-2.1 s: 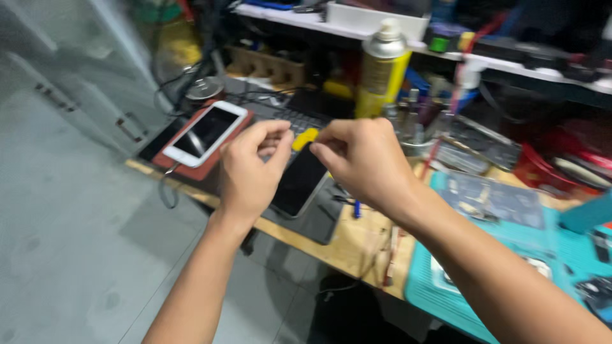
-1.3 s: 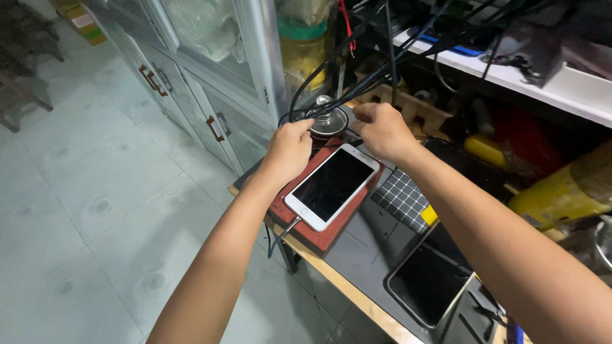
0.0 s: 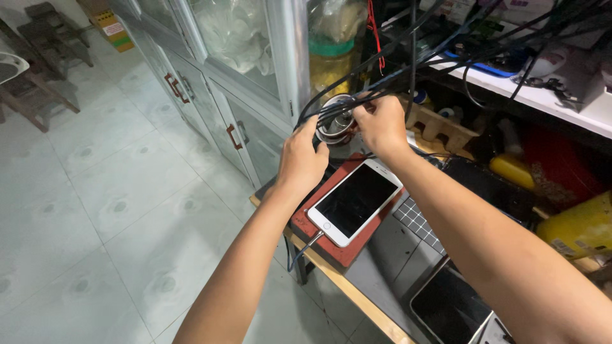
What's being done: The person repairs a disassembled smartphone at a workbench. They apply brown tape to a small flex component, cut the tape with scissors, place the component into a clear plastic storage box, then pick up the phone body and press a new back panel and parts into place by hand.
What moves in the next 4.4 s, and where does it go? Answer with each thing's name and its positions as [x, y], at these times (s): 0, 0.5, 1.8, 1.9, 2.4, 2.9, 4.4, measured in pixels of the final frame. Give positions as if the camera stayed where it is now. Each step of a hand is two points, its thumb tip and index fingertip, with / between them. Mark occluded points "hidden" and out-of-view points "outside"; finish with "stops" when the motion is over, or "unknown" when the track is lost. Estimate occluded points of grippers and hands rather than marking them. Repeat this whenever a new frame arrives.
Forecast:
roll of brown tape: [335, 134] [346, 139] [384, 141] [387, 152] [604, 305] outside outside
small round glass lid with knob: [338, 116] [343, 117] [349, 121] [352, 129] [342, 136] stops
left hand: [329, 135]/[320, 101] [344, 134]/[344, 121] [345, 123]/[347, 111] [349, 127]/[353, 114] outside outside outside
right hand: [353, 101]/[348, 100] [359, 103]/[351, 104] [413, 128]/[403, 131] [415, 139]/[403, 139] outside outside outside

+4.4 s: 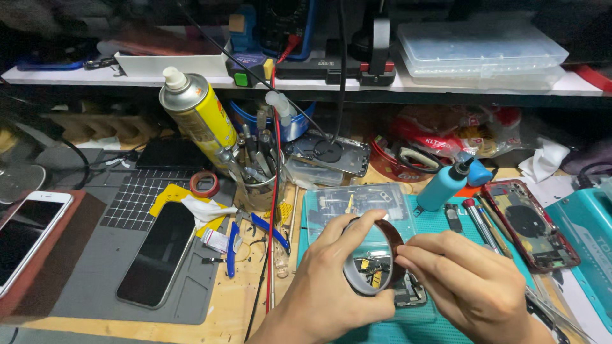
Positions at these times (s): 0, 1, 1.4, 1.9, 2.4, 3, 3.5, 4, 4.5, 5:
roll of brown tape: [374, 256] [371, 253] [362, 235] [372, 252] [371, 255] [373, 280] [392, 231] [381, 256] [346, 221] [332, 226]
left hand: [392, 298]/[379, 212] [388, 293]/[379, 210] [387, 271]/[366, 190] [384, 297]/[372, 212] [383, 296]/[368, 211] [362, 325]/[389, 239] [392, 233]/[388, 211] [392, 216]/[390, 211] [345, 188]/[344, 187] [318, 194]/[319, 190]
right hand: [402, 266]/[406, 247] [401, 253]/[407, 242] [402, 256]/[398, 229] [408, 253]/[412, 243] [403, 250]/[397, 241] [406, 218]/[404, 216] [394, 214]/[402, 192] [399, 205]/[393, 190] [408, 279]/[403, 263] [438, 232]/[436, 215]

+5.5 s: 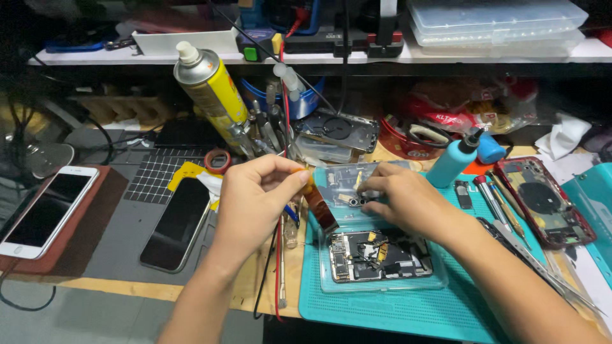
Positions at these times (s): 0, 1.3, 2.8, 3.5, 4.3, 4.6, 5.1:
roll of brown tape: [320, 208] [353, 192] [335, 210] [341, 217] [342, 222] stops
small black flex component: hidden [334, 180] [340, 186] [342, 195] [344, 198] [347, 186] [343, 187]
left hand: [304, 175]/[305, 174] [312, 169]/[319, 172] [334, 172]/[333, 173] [343, 173]/[341, 177] [345, 175]/[344, 180] [341, 174]/[341, 180] [336, 178]/[339, 178]
right hand: [366, 210]/[360, 191] [338, 192]/[344, 176] [365, 202]/[344, 179] [360, 202]/[349, 183] [361, 206]/[351, 185] [351, 198]/[355, 175] [347, 198]/[347, 168]

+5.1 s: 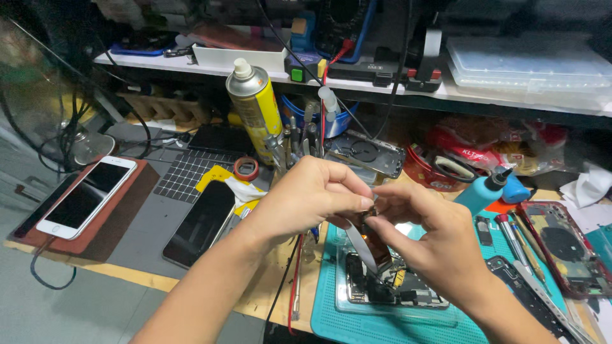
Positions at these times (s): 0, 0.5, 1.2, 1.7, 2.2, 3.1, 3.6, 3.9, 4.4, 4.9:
roll of brown tape: [368, 246] [361, 240] [383, 220] [392, 201] [396, 196] [403, 202] [406, 193] [394, 218] [477, 255] [391, 243]
small black flex component: [370, 210] [362, 204] [352, 196] [355, 211] [353, 209] [327, 201] [340, 198] [372, 175] [475, 206] [385, 197]
left hand: [365, 201]/[367, 202] [368, 205]/[363, 189] [344, 175]/[346, 158] [365, 224]/[358, 209] [362, 215]/[361, 203] [348, 203]/[344, 195] [352, 203]/[350, 194] [383, 190]/[378, 185] [483, 226]/[466, 216] [387, 217]/[383, 207]
right hand: [373, 222]/[376, 193] [371, 217]/[371, 196] [370, 232]/[378, 216] [385, 233]/[390, 218] [390, 234]/[393, 214] [401, 240]/[401, 221] [415, 230]/[421, 211] [398, 250]/[410, 226] [554, 271]/[558, 263] [426, 224]/[420, 208]

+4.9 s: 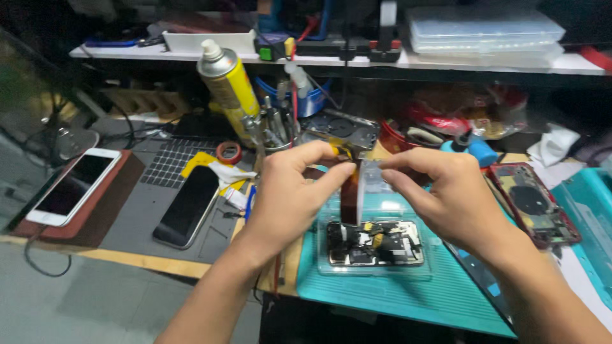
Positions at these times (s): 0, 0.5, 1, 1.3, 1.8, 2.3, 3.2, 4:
roll of brown tape: [354, 193] [200, 171] [194, 160] [183, 171] [172, 171] [218, 186] [393, 163] [370, 212]
blue-handled cutters: [253, 199] [253, 199] [253, 199] [253, 199] [235, 166] [292, 145] [429, 143] [434, 172]
small black flex component: [346, 152] [176, 136] [172, 121] [164, 130] [150, 132] [201, 130] [386, 103] [381, 146]
left hand: [348, 168]/[346, 162] [184, 150]/[182, 151] [175, 132]/[175, 133] [169, 142]/[167, 142] [157, 143]/[155, 142] [208, 148]/[210, 144] [386, 122]/[383, 117] [379, 162]/[381, 160]
right hand: [387, 175]/[382, 163] [305, 135]/[293, 123] [267, 130]/[277, 114] [263, 189]/[273, 184] [257, 179]/[268, 167] [316, 128]/[309, 143] [419, 181]/[402, 134] [452, 194]/[421, 145]

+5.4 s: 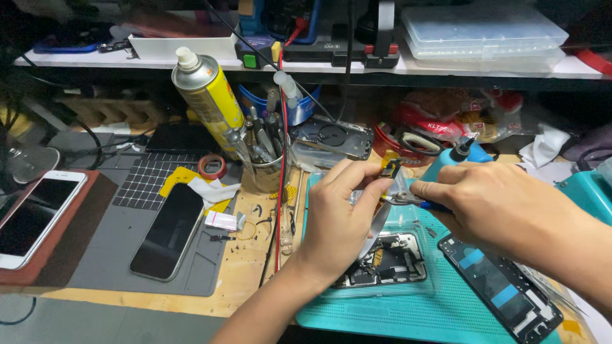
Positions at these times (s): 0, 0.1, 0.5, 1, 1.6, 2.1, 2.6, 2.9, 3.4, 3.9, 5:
roll of brown tape: [372, 232] [375, 231] [370, 238] [349, 230] [359, 231] [394, 259] [395, 269] [396, 277] [390, 275] [202, 237] [98, 209]
blue-handled cutters: [413, 200] [412, 202] [410, 204] [431, 189] [409, 189] [427, 212] [422, 227] [421, 238] [423, 237] [251, 190] [228, 215]
small black flex component: [390, 169] [390, 171] [389, 173] [355, 158] [328, 163] [333, 208] [331, 219] [326, 218] [321, 216] hidden hidden
left hand: [388, 177]/[385, 168] [386, 182]/[385, 174] [383, 189]/[379, 181] [353, 177]/[356, 171] [344, 176]/[345, 165] [363, 228]/[373, 205] [372, 231]/[373, 231] [366, 224]/[366, 225] [365, 216]/[366, 218] [185, 220]/[180, 219] [64, 205]/[67, 207]
right hand: [438, 219]/[413, 185] [436, 220]/[409, 186] [438, 218]/[408, 187] [452, 202]/[410, 162] [381, 205]/[372, 184] [413, 227]/[383, 203] [394, 244]/[385, 219] [420, 242]/[384, 216] [389, 237]/[381, 213] [247, 204]/[248, 202] [219, 166]/[221, 158]

